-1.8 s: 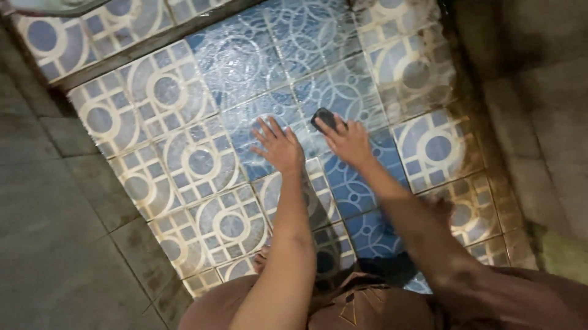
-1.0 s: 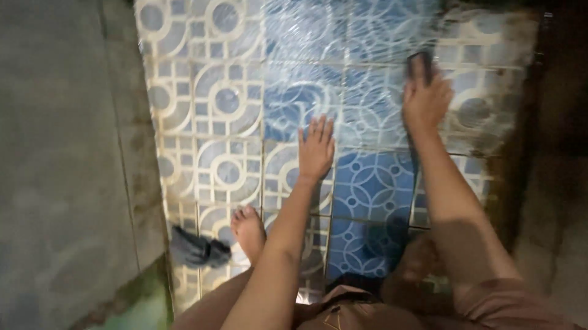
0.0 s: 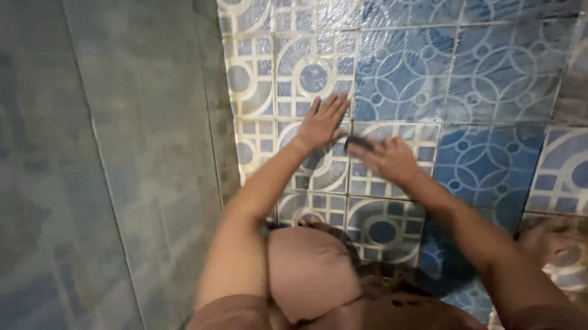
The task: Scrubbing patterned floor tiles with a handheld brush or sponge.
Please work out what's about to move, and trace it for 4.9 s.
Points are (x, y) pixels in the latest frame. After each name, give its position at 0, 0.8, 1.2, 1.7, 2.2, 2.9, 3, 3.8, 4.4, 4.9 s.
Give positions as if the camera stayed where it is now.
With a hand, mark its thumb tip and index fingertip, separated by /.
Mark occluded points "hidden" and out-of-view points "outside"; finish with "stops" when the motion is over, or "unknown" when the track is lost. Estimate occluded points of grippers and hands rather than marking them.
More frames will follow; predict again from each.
small black scrub brush: (360, 147) (400, 104) (389, 125) (396, 108) (459, 86) (419, 132) (399, 164) (412, 120) (408, 101) (368, 125)
left hand: (343, 132)/(348, 101) (325, 147)/(328, 127) (338, 156)/(337, 127) (351, 144)/(346, 124) (358, 151)/(354, 130) (368, 148)/(359, 128) (368, 148)/(360, 128) (345, 159)/(347, 138) (341, 153)/(340, 136) (332, 150)/(331, 134)
right hand: (361, 159)/(349, 148) (398, 122)/(385, 104) (389, 142)/(373, 127) (387, 120)/(384, 105) (451, 91)/(458, 78) (413, 143)/(413, 130) (400, 172)/(394, 161) (404, 128)/(401, 114) (402, 110)/(405, 100) (364, 139)/(357, 125)

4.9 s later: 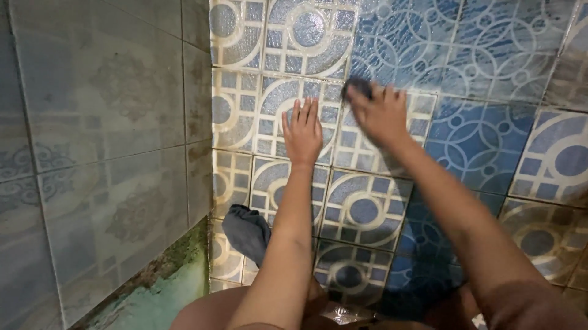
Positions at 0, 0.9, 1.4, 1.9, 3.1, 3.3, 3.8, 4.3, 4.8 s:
small black scrub brush: (358, 91) (345, 153) (343, 166) (342, 152) (339, 156) (352, 80) (374, 80) (395, 135) (405, 144)
left hand: (317, 117)/(317, 100) (313, 118)/(317, 99) (314, 119)/(318, 99) (313, 119)/(317, 98) (313, 119)/(316, 98) (312, 120)/(317, 99) (311, 121)/(313, 100) (312, 119)/(314, 99) (332, 110)/(326, 88)
right hand: (352, 105)/(346, 91) (348, 167)/(336, 157) (346, 178)/(335, 171) (340, 166)/(330, 151) (335, 170)/(329, 156) (342, 93)/(344, 77) (363, 94)/(366, 76) (386, 150)/(386, 134) (392, 156)/(397, 140)

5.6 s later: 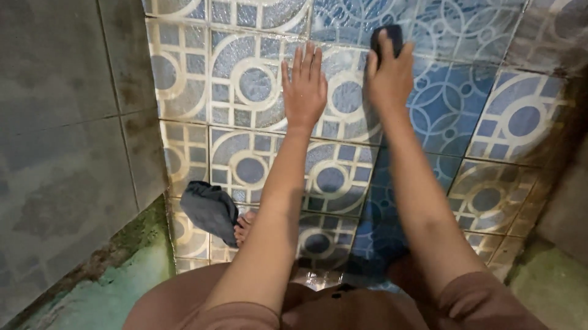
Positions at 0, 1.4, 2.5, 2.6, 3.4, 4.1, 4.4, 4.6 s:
small black scrub brush: (387, 42) (366, 116) (380, 91) (397, 86) (352, 45) (305, 87) (316, 34) (310, 123)
left hand: (324, 75)/(319, 47) (321, 76)/(319, 53) (305, 83)/(310, 59) (305, 85)/(309, 60) (281, 91)/(285, 62) (286, 91)/(289, 61) (282, 94)/(289, 63) (281, 84)/(291, 66)
right hand: (373, 52)/(383, 32) (353, 124)/(359, 108) (364, 98)/(375, 82) (381, 92)/(396, 76) (332, 56)/(339, 50) (299, 105)/(295, 87) (306, 52)/(306, 27) (308, 143)/(300, 125)

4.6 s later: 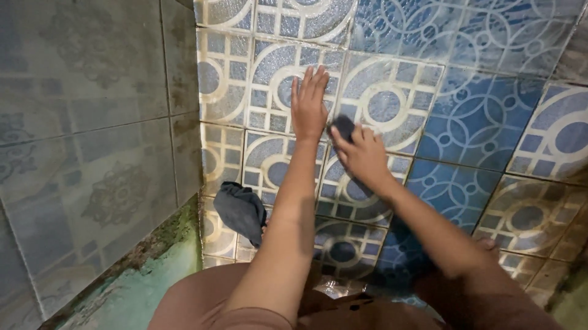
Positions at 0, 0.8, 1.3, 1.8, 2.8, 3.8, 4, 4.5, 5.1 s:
small black scrub brush: (343, 129) (377, 88) (369, 95) (392, 86) (381, 133) (365, 159) (403, 100) (438, 130) (387, 162)
left hand: (317, 90)/(328, 73) (327, 106)/(331, 80) (327, 106)/(331, 81) (337, 95)/(337, 70) stops
right hand: (339, 149)/(332, 131) (369, 103)/(368, 85) (359, 93)/(368, 92) (382, 96)/(384, 73) (374, 127)/(375, 144) (360, 173)/(355, 159) (389, 104)/(400, 93) (418, 140)/(427, 122) (376, 175)/(378, 156)

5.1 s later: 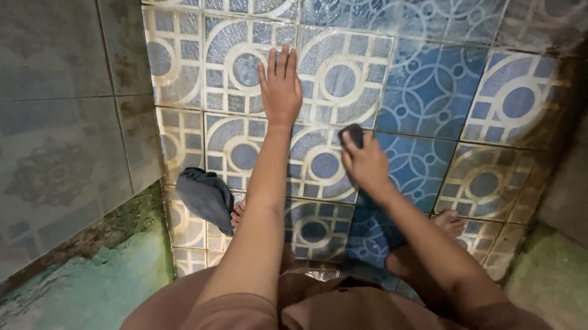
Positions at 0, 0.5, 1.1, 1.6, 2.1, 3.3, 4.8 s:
small black scrub brush: (352, 138) (355, 135) (385, 100) (391, 95) (389, 97) (321, 130) (429, 91)
left hand: (295, 75)/(294, 49) (294, 71)/(293, 46) (294, 71)/(294, 45) (294, 72)/(294, 47) (296, 74)/(296, 47) (295, 73)/(297, 49) (375, 104)/(379, 80)
right hand: (343, 152)/(343, 133) (344, 146)/(345, 127) (371, 109)/(380, 90) (377, 103)/(387, 87) (375, 108)/(383, 87) (317, 145)/(312, 135) (412, 98)/(424, 87)

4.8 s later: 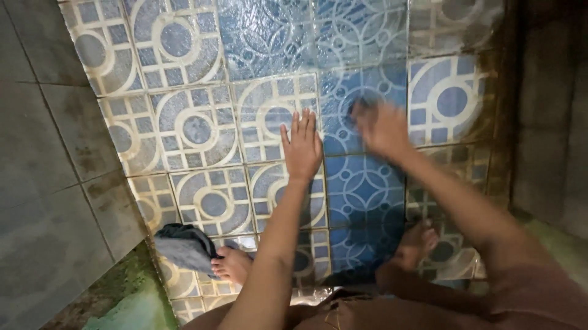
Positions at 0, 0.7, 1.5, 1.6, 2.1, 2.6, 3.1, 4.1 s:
small black scrub brush: (364, 111) (351, 132) (344, 67) (329, 127) (326, 101) (327, 71) (335, 39) (334, 85)
left hand: (317, 133)/(314, 113) (316, 133)/(313, 113) (312, 135)/(312, 111) (303, 130)/(302, 108) (302, 128)/(301, 106) (303, 129)/(302, 104) (303, 111)/(302, 90) (299, 90)/(294, 68)
right hand: (350, 121)/(359, 108) (343, 148)/(340, 128) (338, 72)/(335, 56) (329, 137)/(335, 129) (322, 111)/(330, 98) (321, 76)/(318, 57) (325, 46)/(327, 32) (325, 93)/(326, 77)

